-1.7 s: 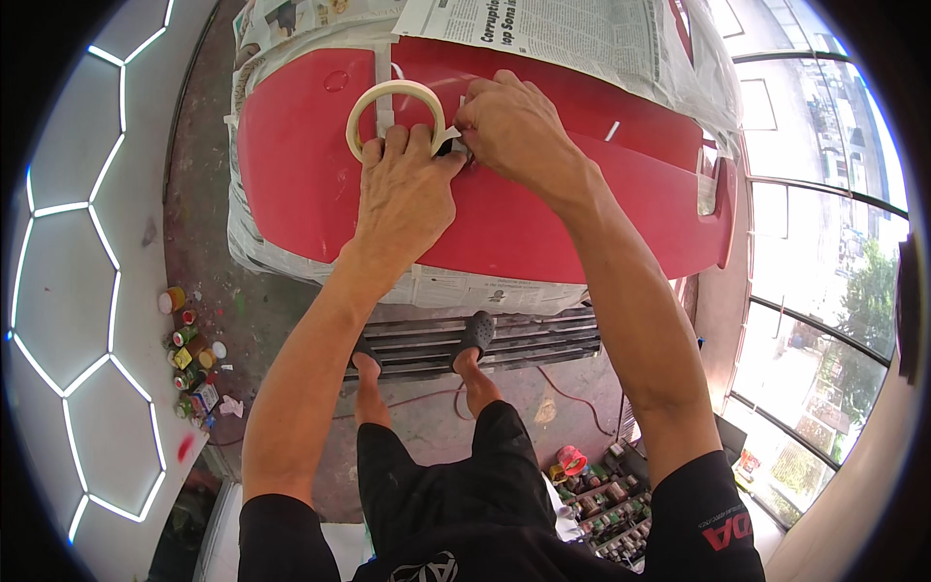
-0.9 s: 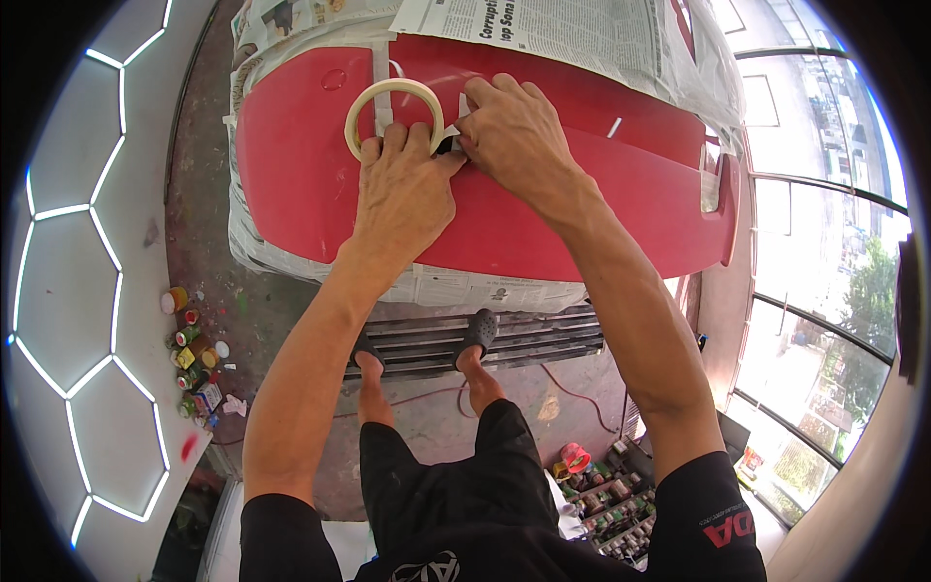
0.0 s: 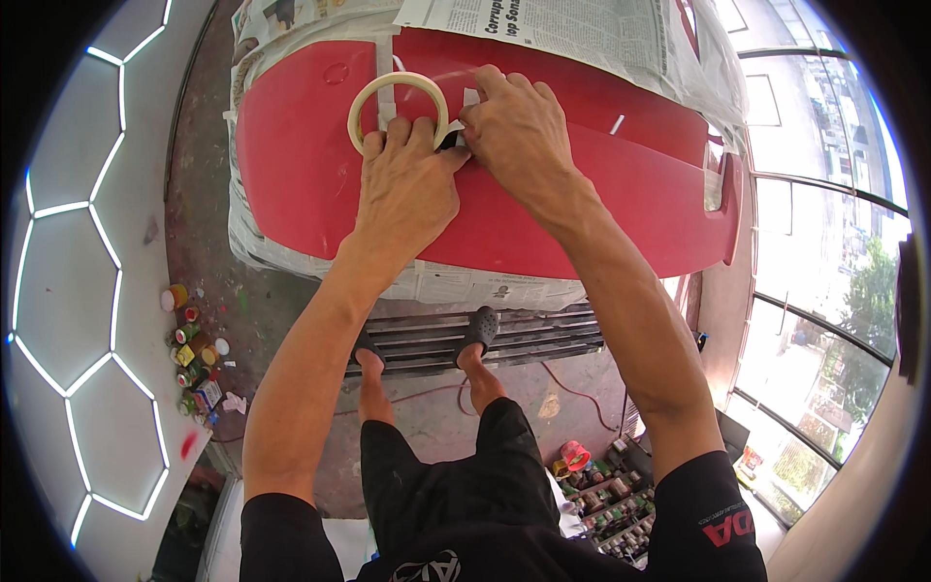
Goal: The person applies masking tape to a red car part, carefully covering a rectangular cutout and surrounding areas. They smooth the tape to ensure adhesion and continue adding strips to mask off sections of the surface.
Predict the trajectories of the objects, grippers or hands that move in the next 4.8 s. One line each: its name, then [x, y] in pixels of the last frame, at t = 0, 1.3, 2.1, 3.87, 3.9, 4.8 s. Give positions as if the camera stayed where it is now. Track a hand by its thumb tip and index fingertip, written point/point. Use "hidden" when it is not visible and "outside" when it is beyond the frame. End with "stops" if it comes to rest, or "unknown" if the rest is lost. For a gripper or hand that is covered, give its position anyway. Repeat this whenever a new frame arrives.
masking tape roll: [397, 113] [387, 309] [335, 464] [330, 472] [330, 472] [328, 464]
left hand: [433, 168]/[460, 151] [409, 339]/[402, 294] [351, 456]/[353, 456] [345, 467]/[345, 467] [345, 467]/[345, 467] [342, 460]/[343, 458]
right hand: [474, 128]/[477, 121] [433, 335]/[425, 312] [407, 130]/[411, 111] [403, 126]/[398, 110] [402, 126]/[398, 108] [403, 101]/[408, 101]

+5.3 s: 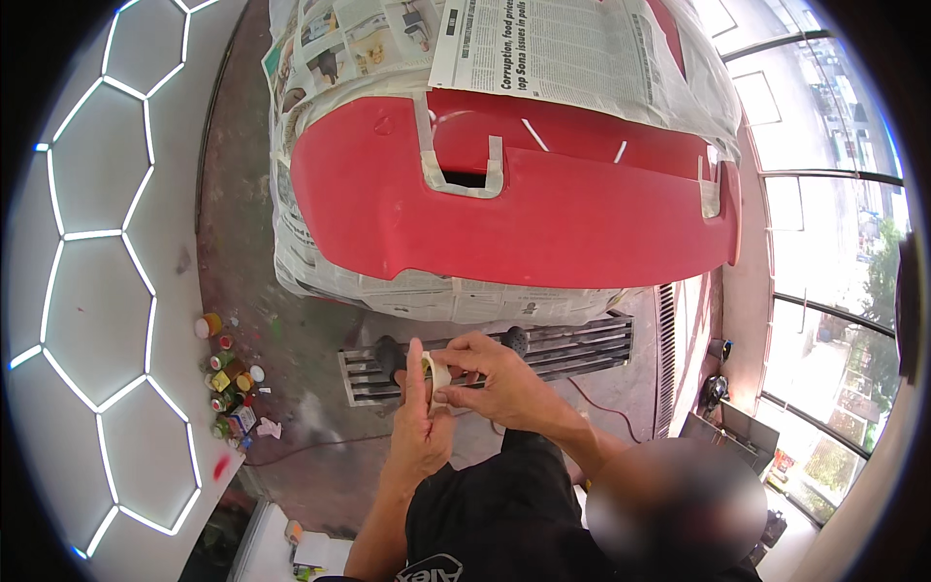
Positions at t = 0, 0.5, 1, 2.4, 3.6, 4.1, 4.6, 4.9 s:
masking tape roll: [433, 378] [432, 307] [368, 173] [381, 98] [404, 226] [394, 380] [384, 440] [376, 418]
masking tape strip: hidden [483, 310] [474, 161] [465, 141] [448, 140] stops
short masking tape piece: hidden hidden hidden hidden [468, 238] [438, 141] [419, 139] [441, 136]
left hand: [435, 405]/[415, 344] [456, 325]/[449, 309] [473, 164]/[442, 161] [437, 134]/[419, 123] [444, 243]/[434, 222] [421, 394]/[415, 385] [404, 446]/[399, 442] [385, 426]/[386, 418]
right hand: [440, 392]/[433, 359] [517, 303]/[516, 288] [510, 152]/[506, 147] [492, 138]/[517, 121] [490, 233]/[495, 221] [452, 136]/[468, 143] [435, 138]/[461, 142] [487, 132]/[515, 131]

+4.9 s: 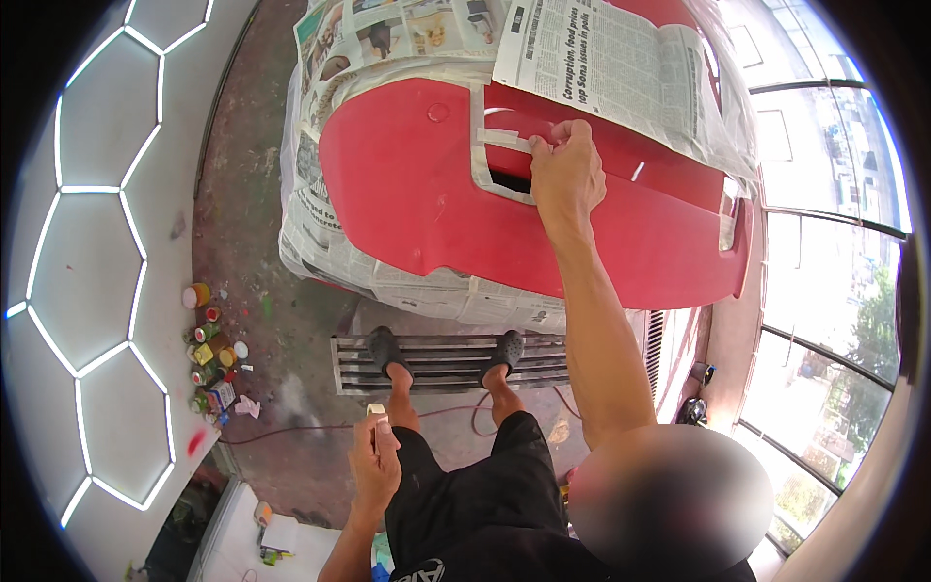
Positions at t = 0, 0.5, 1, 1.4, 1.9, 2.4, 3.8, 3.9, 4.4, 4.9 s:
masking tape roll: [377, 419] [471, 289] [392, 151] [393, 112] [410, 106] [431, 107] [406, 269] [410, 312] [362, 459] [361, 460]
masking tape strip: hidden hidden [525, 162] [497, 145] [503, 147] [503, 150] stops
short masking tape piece: hidden hidden hidden hidden hidden hidden [482, 214] [512, 155] [484, 147] [481, 146]
left hand: [387, 428]/[387, 420] [477, 314]/[483, 251] [506, 154]/[467, 140] [481, 125]/[459, 137] [491, 138]/[462, 144] [485, 148]/[469, 140] [460, 293]/[456, 266] [465, 335]/[462, 312] [386, 458]/[384, 452] [385, 457]/[383, 453]
right hand: [526, 139]/[552, 143] [521, 304]/[517, 291] [545, 162]/[543, 159] [528, 145]/[534, 138] [528, 147]/[530, 144] [520, 156]/[524, 144] [491, 213]/[492, 213] [521, 153]/[515, 161] [481, 145]/[497, 158] [476, 149]/[503, 161]

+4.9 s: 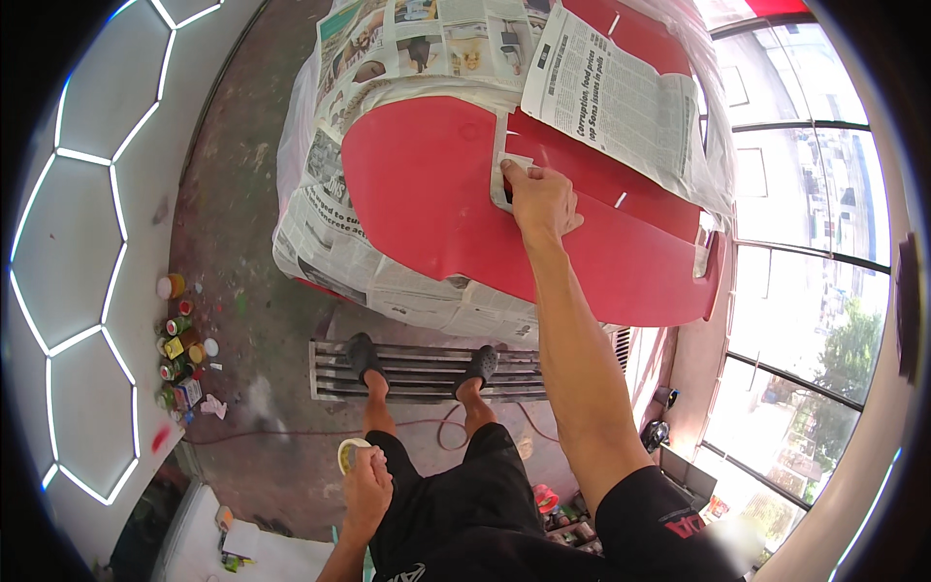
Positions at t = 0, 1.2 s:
masking tape roll: [354, 457] [492, 300]
short masking tape piece: [506, 166] [532, 178]
left hand: [378, 455]/[376, 451] [532, 332]/[529, 299]
right hand: [503, 168]/[522, 183] [603, 245]/[599, 243]

